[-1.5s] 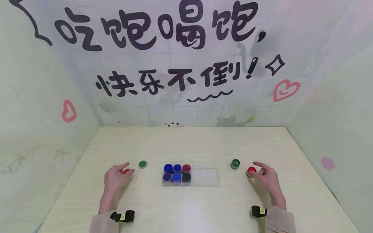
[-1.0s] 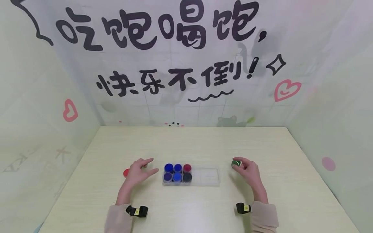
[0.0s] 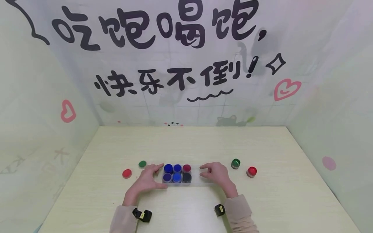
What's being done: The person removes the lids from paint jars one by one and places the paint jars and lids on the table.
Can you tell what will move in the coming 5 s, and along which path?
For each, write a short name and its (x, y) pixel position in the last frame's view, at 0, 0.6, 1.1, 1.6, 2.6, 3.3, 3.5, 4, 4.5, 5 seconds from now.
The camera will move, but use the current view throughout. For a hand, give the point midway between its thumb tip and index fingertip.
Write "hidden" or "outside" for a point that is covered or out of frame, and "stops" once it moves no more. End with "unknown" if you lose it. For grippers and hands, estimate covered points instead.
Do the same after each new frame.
dark red paint jar: (187, 170) (187, 170) (186, 170) (186, 170) (189, 166) (196, 154) (196, 151) stops
dark red lid: (187, 168) (187, 168) (186, 168) (186, 168) (189, 164) (196, 151) (196, 147) stops
left hand: (161, 175) (161, 175) (161, 175) (162, 175) (162, 175) (178, 155) (184, 149) (191, 147) stops
right hand: (195, 171) (186, 171) (184, 170) (184, 168) (185, 166) (191, 154) (192, 151) stops

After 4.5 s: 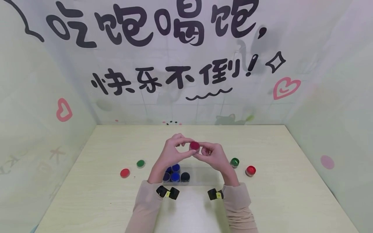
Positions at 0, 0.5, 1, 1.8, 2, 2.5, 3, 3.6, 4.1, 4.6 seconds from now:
dark red lid: (194, 146) (194, 147) (192, 146) (193, 146) (192, 147) (191, 147) (191, 147) (191, 147) (191, 147) (181, 145)
left hand: (190, 147) (190, 147) (189, 148) (188, 148) (188, 148) (188, 148) (188, 148) (188, 148) (187, 148) (178, 146)

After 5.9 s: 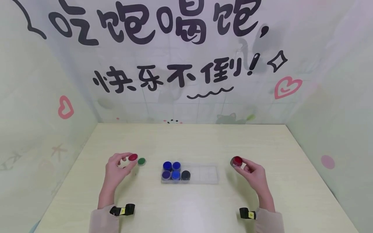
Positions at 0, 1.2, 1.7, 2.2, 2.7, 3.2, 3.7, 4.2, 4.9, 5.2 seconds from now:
dark red paint jar: (237, 162) (237, 179) stops
dark red lid: (133, 157) (115, 172) stops
black paint jar: (185, 176) (185, 176) (185, 176) (185, 176) (185, 176) (185, 176) (185, 176) (186, 176) (186, 175) (188, 168)
black lid: (185, 175) (185, 175) (185, 175) (185, 175) (185, 175) (185, 175) (185, 175) (186, 175) (186, 173) (188, 166)
left hand: (130, 158) (110, 172) (110, 173) (131, 167) (151, 167) (158, 170) (160, 172) (161, 172) (161, 172) (161, 169)
right hand: (232, 164) (233, 180) (234, 182) (233, 182) (219, 173) (195, 169) (185, 172) (182, 176) (182, 175) (183, 169)

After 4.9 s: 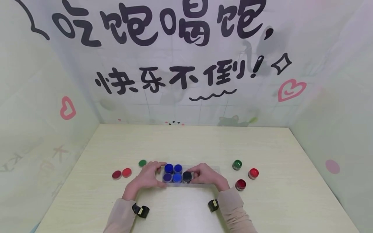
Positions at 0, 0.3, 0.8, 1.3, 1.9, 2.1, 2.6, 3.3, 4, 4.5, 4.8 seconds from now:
black paint jar: (187, 177) (189, 170) (194, 157) (193, 153) stops
black lid: (187, 175) (189, 168) (194, 154) (193, 151) stops
left hand: (162, 174) (163, 171) (174, 154) (190, 151) stops
right hand: (183, 178) (185, 172) (189, 159) (188, 155) stops

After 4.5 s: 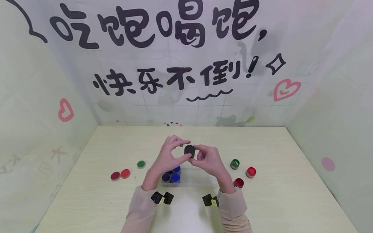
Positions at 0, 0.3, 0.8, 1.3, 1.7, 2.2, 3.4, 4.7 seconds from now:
black paint jar: (189, 152) (189, 152) (189, 153) (189, 154) (189, 154) (189, 154) (221, 154) (252, 181)
black lid: (189, 150) (189, 150) (189, 150) (188, 151) (188, 151) (189, 149) (148, 151) (117, 185)
left hand: (186, 149) (185, 150) (185, 151) (185, 151) (184, 152) (184, 149) (143, 152) (113, 184)
right hand: (185, 154) (185, 155) (184, 155) (184, 156) (183, 156) (184, 156) (216, 157) (249, 183)

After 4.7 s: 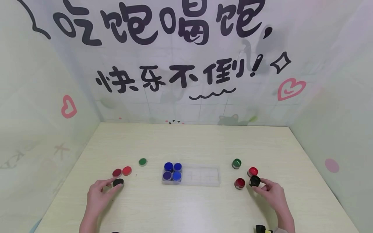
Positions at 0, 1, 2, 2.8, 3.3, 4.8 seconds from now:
black paint jar: (254, 181) (252, 188) hidden (252, 189) stops
left hand: (115, 181) (115, 187) (144, 174) (160, 172) stops
right hand: (250, 183) (248, 189) (223, 173) (182, 167) (175, 167) (176, 165)

